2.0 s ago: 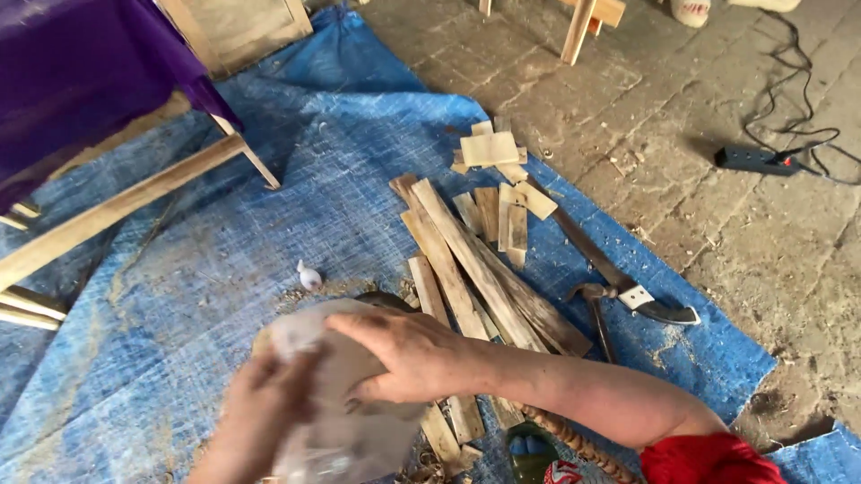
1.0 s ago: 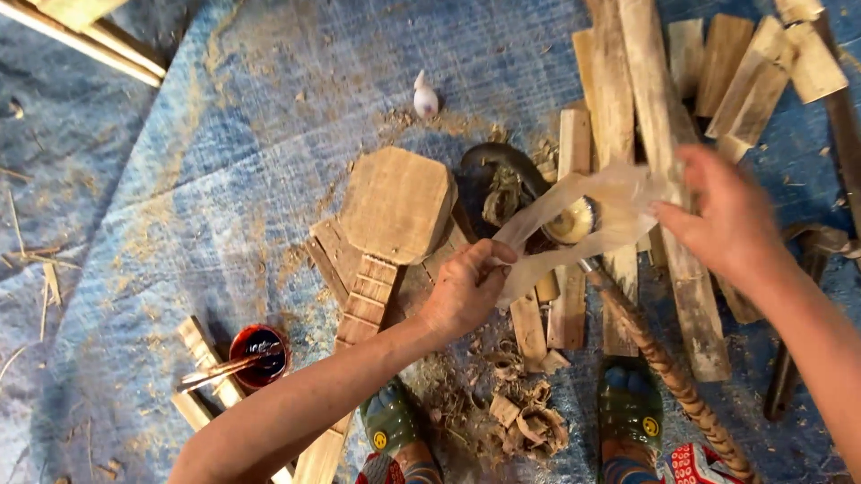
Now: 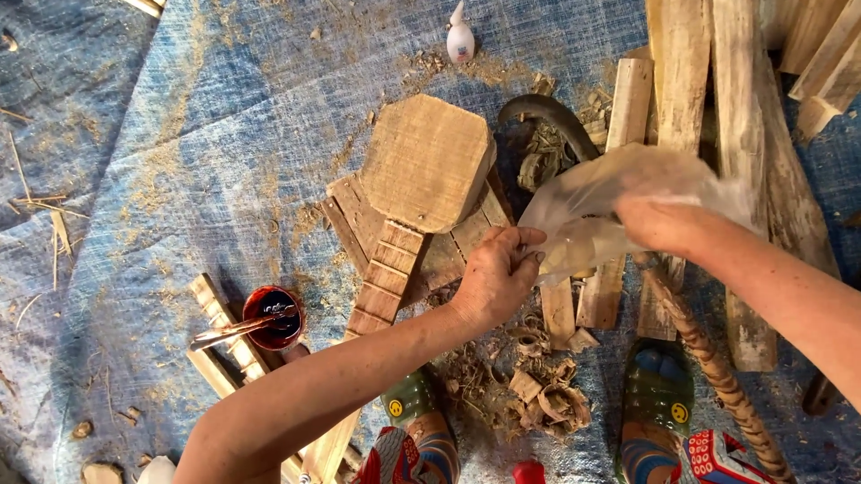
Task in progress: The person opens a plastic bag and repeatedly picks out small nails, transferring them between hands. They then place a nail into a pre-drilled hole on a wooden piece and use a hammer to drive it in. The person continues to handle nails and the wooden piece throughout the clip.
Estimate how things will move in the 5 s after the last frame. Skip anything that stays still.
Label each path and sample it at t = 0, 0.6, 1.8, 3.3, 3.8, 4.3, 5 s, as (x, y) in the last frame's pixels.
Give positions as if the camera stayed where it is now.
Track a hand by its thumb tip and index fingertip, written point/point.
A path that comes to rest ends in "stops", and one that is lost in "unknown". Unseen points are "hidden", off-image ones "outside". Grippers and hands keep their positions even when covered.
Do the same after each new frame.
translucent plastic bag: (619, 208) (634, 216) (635, 221) stops
left hand: (536, 258)/(540, 241) (535, 259)/(547, 236) (528, 254)/(540, 231) (528, 250)/(543, 221) (529, 252)/(540, 226) stops
right hand: (601, 204)/(602, 218) (564, 208)/(563, 212) (616, 192)/(613, 176) (648, 204)/(615, 202) (648, 205)/(614, 203) (635, 231)/(609, 205) (643, 209)/(610, 203)

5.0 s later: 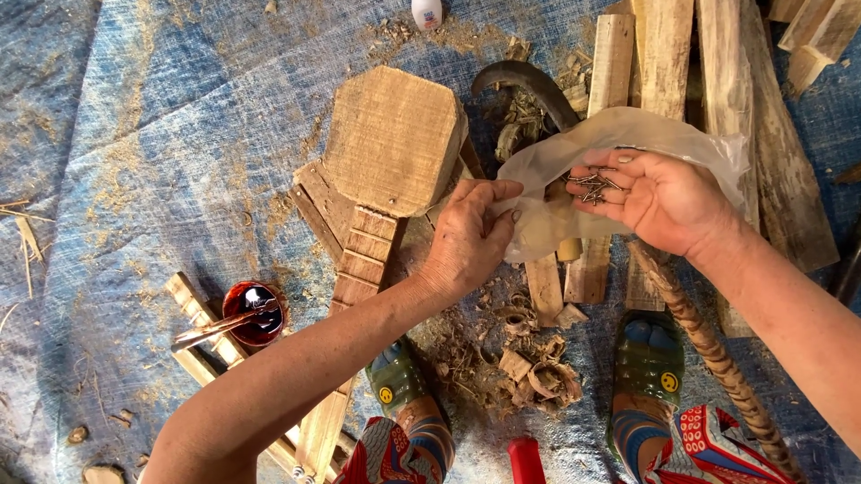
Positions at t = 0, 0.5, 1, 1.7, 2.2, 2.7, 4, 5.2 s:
bunch of small metal nails: (595, 187) (569, 187) (569, 187) (569, 187) (569, 187) (569, 187) (569, 187) (590, 171)
left hand: (504, 221)/(515, 191) (505, 223)/(515, 194) (503, 223)/(517, 191) (510, 218)/(524, 186) (508, 207)/(519, 182) (514, 202)/(524, 175) (505, 207)/(519, 171) (503, 207)/(517, 171)
right hand: (625, 161)/(590, 156) (615, 164)/(585, 157) (607, 157)/(601, 152) (545, 170)/(554, 161) (607, 141)/(620, 151) (644, 146)/(621, 149) (537, 134)/(575, 158) (599, 159)/(588, 145)

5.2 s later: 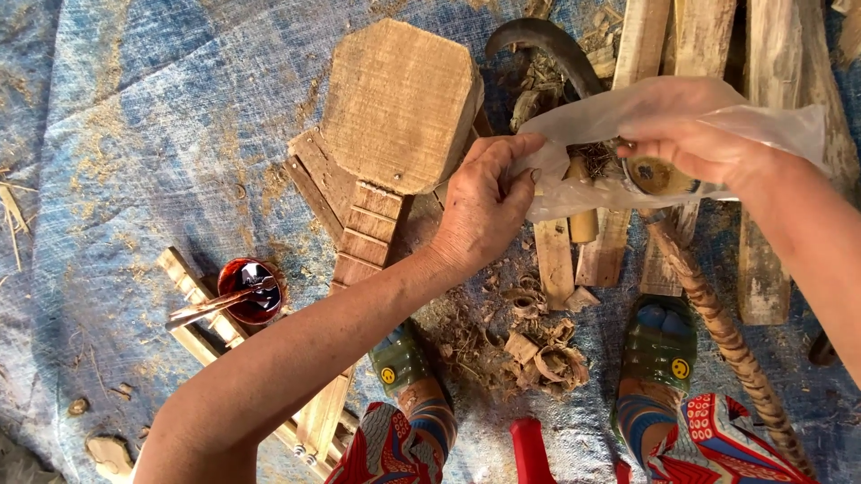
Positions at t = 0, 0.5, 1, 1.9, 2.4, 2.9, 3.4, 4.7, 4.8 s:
translucent plastic bag: (657, 148) (657, 145) (655, 146) (631, 140) (635, 143) (657, 146) (653, 153) (676, 145) (676, 145)
bunch of small metal nails: (619, 144) (634, 142) (631, 145) hidden hidden (632, 139) (638, 140) (648, 166) (649, 168)
left hand: (519, 183)/(536, 143) (518, 184)/(534, 143) (519, 185)/(534, 145) (522, 186)/(530, 158) (514, 193)/(531, 152) (512, 191)/(533, 151) (511, 205)/(528, 165) (600, 181)/(623, 164) (603, 177)/(619, 164)
right hand: (626, 128)/(613, 113) (656, 135)/(635, 123) (674, 116)/(628, 113) (586, 135)/(600, 127) (598, 124)/(586, 126) (634, 112)/(613, 108) (630, 95)/(621, 99) (723, 96)/(646, 122) (724, 96)/(646, 122)

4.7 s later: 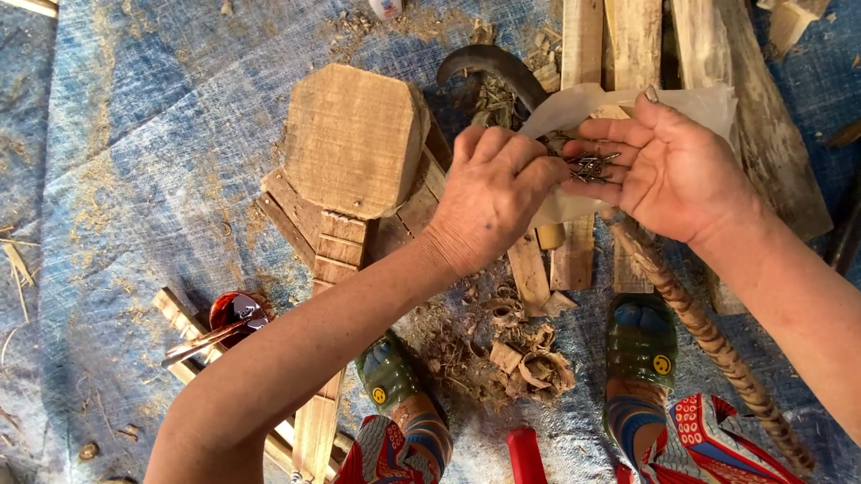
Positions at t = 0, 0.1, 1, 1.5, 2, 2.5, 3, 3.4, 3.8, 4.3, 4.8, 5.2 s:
translucent plastic bag: (612, 145) (612, 145) (603, 148) (596, 150) (586, 142) (585, 143) (575, 156) (570, 155) stops
bunch of small metal nails: (589, 167) (590, 168) (601, 157) hidden hidden hidden (563, 152) (551, 163) (562, 161) (574, 157) (582, 162) (578, 172)
left hand: (544, 184)/(561, 166) (546, 179)/(558, 167) (477, 184)/(494, 123) (483, 178)/(494, 114) (475, 180)/(482, 122) (473, 181)/(482, 128) (468, 185)/(474, 136) (480, 187)/(481, 154) (531, 181)/(521, 170) (557, 175)/(554, 161) (571, 182)/(574, 169) (572, 174)/(568, 166)
right hand: (645, 98)/(584, 127) (646, 98)/(584, 127) (611, 141)/(596, 129) (570, 132)/(560, 127) (509, 155)/(528, 174) (527, 167)/(533, 167) (553, 125)/(545, 126) (591, 121)/(554, 122) (608, 115)/(559, 124) (622, 108)/(565, 121) (617, 116)/(564, 131) (619, 116)/(564, 133)

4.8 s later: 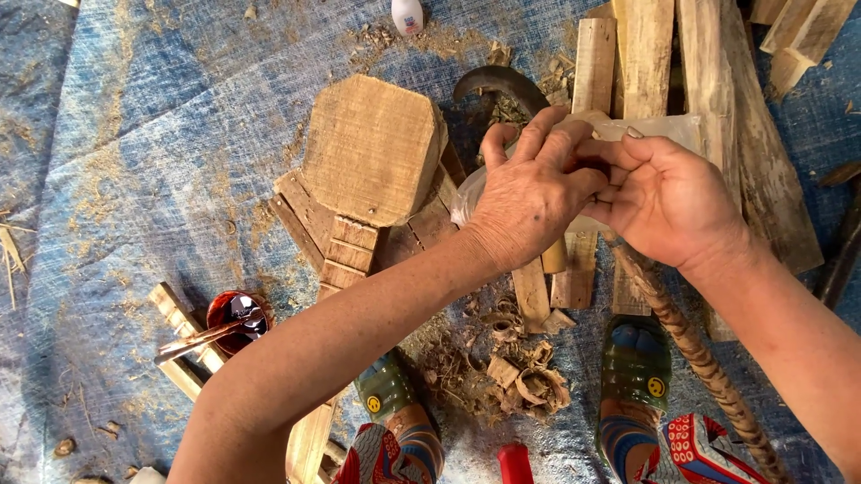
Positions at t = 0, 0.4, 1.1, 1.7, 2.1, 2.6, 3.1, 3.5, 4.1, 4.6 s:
translucent plastic bag: (585, 168) (582, 170) (576, 172) (577, 173) (571, 185) (571, 185) (577, 184) (579, 182) (590, 169) (588, 174)
bunch of small metal nails: (596, 181) (591, 190) (592, 177) (590, 186) (586, 184) (592, 183) (602, 181) (600, 182) (546, 182) (546, 182)
left hand: (583, 200)/(587, 187) (585, 192)/(581, 184) (563, 184)/(564, 178) (562, 197)/(574, 183) (562, 184)/(567, 172) (568, 175)/(563, 161) (549, 198)/(542, 188) (537, 201)/(528, 195) (512, 163)/(527, 163) (503, 155)/(525, 156)
right hand: (632, 139)/(579, 150) (633, 140)/(579, 152) (640, 140)/(591, 143) (634, 147)/(586, 148) (635, 148)/(589, 148) (640, 149)/(604, 146) (649, 146)/(620, 145) (641, 152)/(599, 148) (586, 154)/(573, 146) (526, 203)/(524, 192)

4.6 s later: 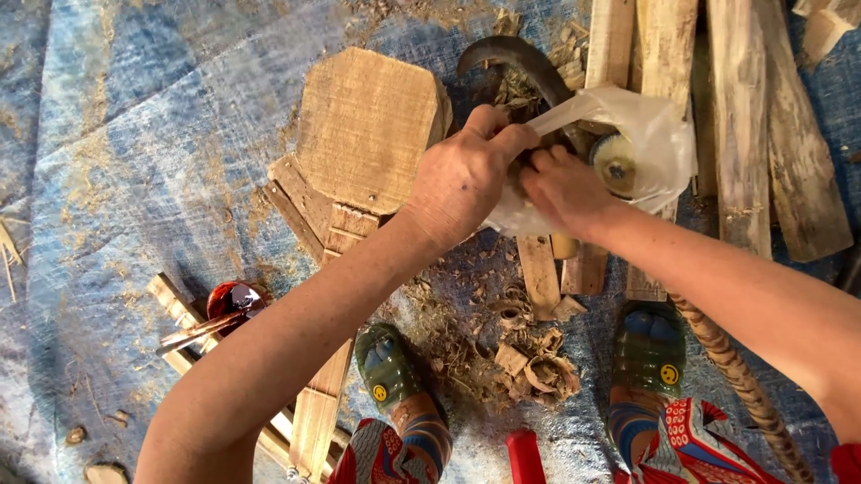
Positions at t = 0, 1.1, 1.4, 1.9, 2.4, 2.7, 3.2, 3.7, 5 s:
translucent plastic bag: (599, 159) (607, 152) (608, 155) (608, 158) (612, 155) (614, 158) (616, 155) (618, 154) (600, 154)
left hand: (507, 140)/(531, 140) (505, 155)/(525, 128) (505, 155)/(523, 129) (504, 161)/(527, 135) (501, 156)/(522, 132) (500, 157)/(523, 132) (505, 158)/(525, 133) (514, 161)/(523, 148) (497, 175)/(521, 115)
right hand: (530, 189)/(529, 176) (596, 123)/(585, 130) (576, 118)/(589, 135) (534, 126)/(534, 136) (574, 112)/(576, 103) (579, 137)/(566, 130) (602, 129)/(595, 110) (573, 116)/(549, 136) (518, 179)/(499, 168)

